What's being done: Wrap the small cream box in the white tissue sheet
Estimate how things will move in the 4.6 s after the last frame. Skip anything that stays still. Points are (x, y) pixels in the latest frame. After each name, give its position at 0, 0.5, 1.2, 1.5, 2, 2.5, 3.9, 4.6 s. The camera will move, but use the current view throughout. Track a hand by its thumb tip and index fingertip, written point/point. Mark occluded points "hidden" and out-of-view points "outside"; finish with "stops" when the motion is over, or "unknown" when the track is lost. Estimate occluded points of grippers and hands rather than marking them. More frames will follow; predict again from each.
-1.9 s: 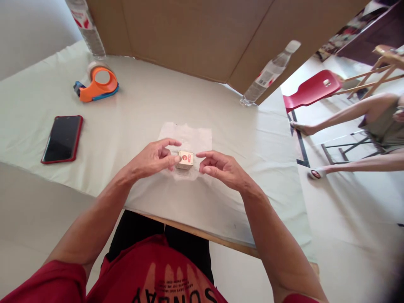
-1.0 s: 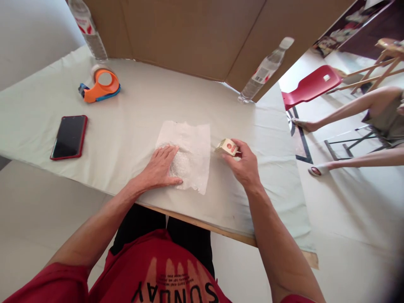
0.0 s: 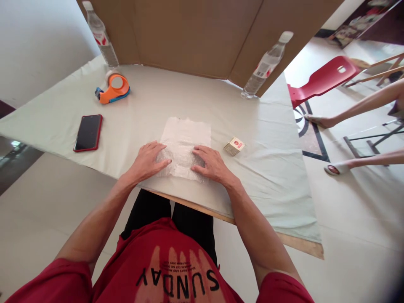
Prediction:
small cream box with red logo: (234, 146) (234, 146) (234, 146) (234, 146) (234, 146) (235, 143) (184, 148) (186, 148)
left hand: (169, 161)/(168, 147) (173, 170)/(174, 148) (161, 168)/(168, 149) (163, 161)/(170, 149) (188, 159)/(188, 143) (181, 153)/(184, 146) (172, 154)/(181, 137) (169, 175)/(176, 161)
right hand: (192, 167)/(190, 153) (193, 167)/(190, 152) (194, 167)/(191, 152) (195, 168)/(191, 153) (203, 159)/(200, 148) (229, 148)/(235, 138) (190, 157)/(186, 142) (191, 157)/(187, 139)

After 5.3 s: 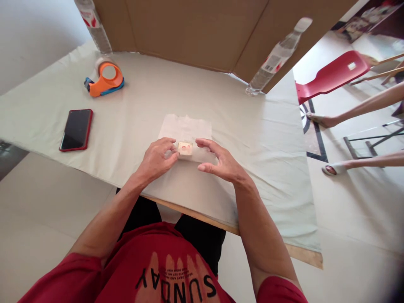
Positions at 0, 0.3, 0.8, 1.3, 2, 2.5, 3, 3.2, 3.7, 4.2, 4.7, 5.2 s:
white tissue sheet: (185, 140) (185, 139) (186, 142) (186, 145) (186, 144) (187, 142) (186, 142) (186, 142) (188, 141) (191, 141) (195, 144) (195, 147)
left hand: (176, 153)/(176, 155) (182, 148)/(178, 150) (184, 150)/(181, 152) (184, 151)/(181, 154) (165, 151)/(166, 147) (165, 144)/(165, 142) (165, 149)/(155, 148) (170, 148)/(158, 152) (171, 152)/(165, 150) (181, 148)/(177, 146) (185, 153)/(187, 154) (185, 156)/(188, 157)
right hand: (195, 166)/(194, 141) (194, 150)/(196, 153) (195, 151)/(199, 154) (203, 148)/(202, 148) (182, 162)/(179, 154) (181, 160)/(178, 154) (182, 159)/(178, 154) (182, 158)/(178, 155) (181, 158)/(178, 156) (182, 161)/(181, 154) (206, 151)/(203, 151) (204, 158)/(215, 147)

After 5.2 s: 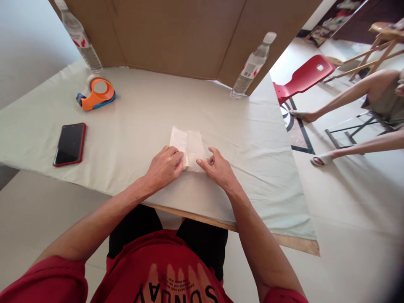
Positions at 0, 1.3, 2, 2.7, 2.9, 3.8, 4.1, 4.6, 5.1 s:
white tissue sheet: (189, 151) (187, 149) (186, 147) (180, 144) (179, 145) (180, 148) stops
left hand: (179, 160)/(182, 161) (181, 161)/(182, 162) (183, 162)/(184, 163) (181, 162)/(186, 148) (177, 160)/(180, 150) (184, 159)/(178, 159) (184, 160)/(179, 157) (183, 158)/(188, 151) (183, 159)/(186, 155)
right hand: (198, 160)/(207, 149) (192, 157)/(199, 142) (191, 153)/(201, 140) (186, 164)/(186, 144) (185, 166)/(183, 144) (189, 157)/(182, 141) (192, 150)/(185, 138) (189, 149)/(182, 142) (186, 135)/(189, 133)

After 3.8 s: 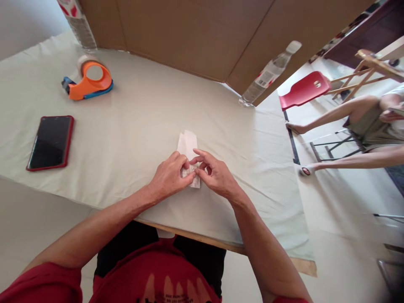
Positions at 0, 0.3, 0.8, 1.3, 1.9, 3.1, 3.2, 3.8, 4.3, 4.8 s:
small cream box with red logo: (189, 173) (189, 173) (189, 173) (189, 173) (189, 173) (186, 180) (186, 181) (187, 170) stops
white tissue sheet: (188, 158) (189, 159) (189, 158) (189, 159) (191, 157) (187, 180) (187, 181) (189, 168) stops
left hand: (191, 171)/(185, 171) (191, 172)/(186, 169) (191, 171)/(196, 162) (191, 172)/(194, 167) (190, 172)/(192, 167) (180, 185)/(186, 173) (181, 188)/(186, 174) (186, 167)/(182, 164) (189, 175)/(187, 154) (188, 173)/(186, 148)
right hand: (198, 170)/(191, 151) (202, 164)/(197, 149) (198, 161)/(190, 151) (194, 142)/(195, 139) (192, 140)/(196, 142) (194, 185)/(185, 184) (192, 187)/(184, 185) (184, 184)/(190, 151) (186, 171)/(192, 146) (190, 174)/(195, 148)

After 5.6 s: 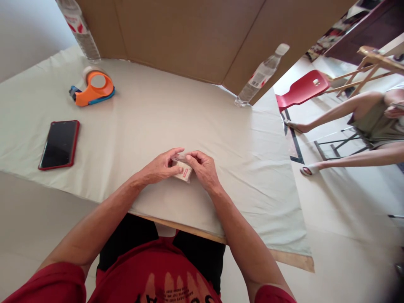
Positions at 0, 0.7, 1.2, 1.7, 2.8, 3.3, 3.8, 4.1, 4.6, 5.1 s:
small cream box with red logo: (183, 171) (184, 169) (182, 167) (183, 166) (185, 163) (185, 163) (185, 163) (185, 163) (185, 164) (181, 165)
white tissue sheet: (182, 167) (184, 168) (182, 167) (183, 166) (184, 163) (184, 163) (184, 163) (185, 162) (184, 159) (184, 149)
left hand: (183, 169)/(184, 150) (185, 166)/(187, 163) (178, 167)/(183, 160) (178, 166)/(184, 161) (177, 167)/(183, 147) (178, 169)/(182, 145) (179, 168)/(181, 143) (180, 169)/(181, 143) (178, 170)/(181, 155) (178, 160)/(181, 149)
right hand: (186, 155)/(185, 158) (185, 170)/(182, 162) (185, 169)/(181, 166) (183, 175)/(180, 165) (184, 171)/(188, 149) (183, 172)/(189, 150) (189, 166)/(191, 149) (195, 150)/(192, 146) (183, 146)/(187, 150) (189, 114)/(193, 118)

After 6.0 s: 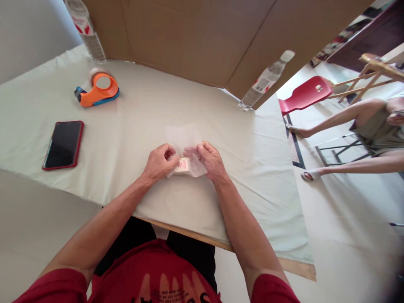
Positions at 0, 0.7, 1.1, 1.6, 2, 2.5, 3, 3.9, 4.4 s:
small cream box with red logo: (183, 165) (183, 165) (183, 165) (211, 155) (239, 167) (240, 164) (240, 164) (196, 157) (188, 159)
white tissue sheet: (186, 151) (187, 149) (183, 162) (186, 159) stops
left hand: (179, 157)/(174, 155) (174, 152)/(169, 136) (177, 156)/(177, 158) (183, 181)/(183, 151) (183, 182)/(185, 152) (180, 169)/(180, 149) (177, 167)/(178, 150) (178, 180)/(183, 148) (178, 180)/(183, 148)
right hand: (200, 143)/(200, 150) (203, 146)/(201, 143) (198, 174)/(198, 181) (207, 161)/(211, 148) (224, 165)/(229, 151) (182, 177)/(189, 155) (198, 186)/(201, 165) (198, 165)/(200, 149) (189, 167)/(187, 151)

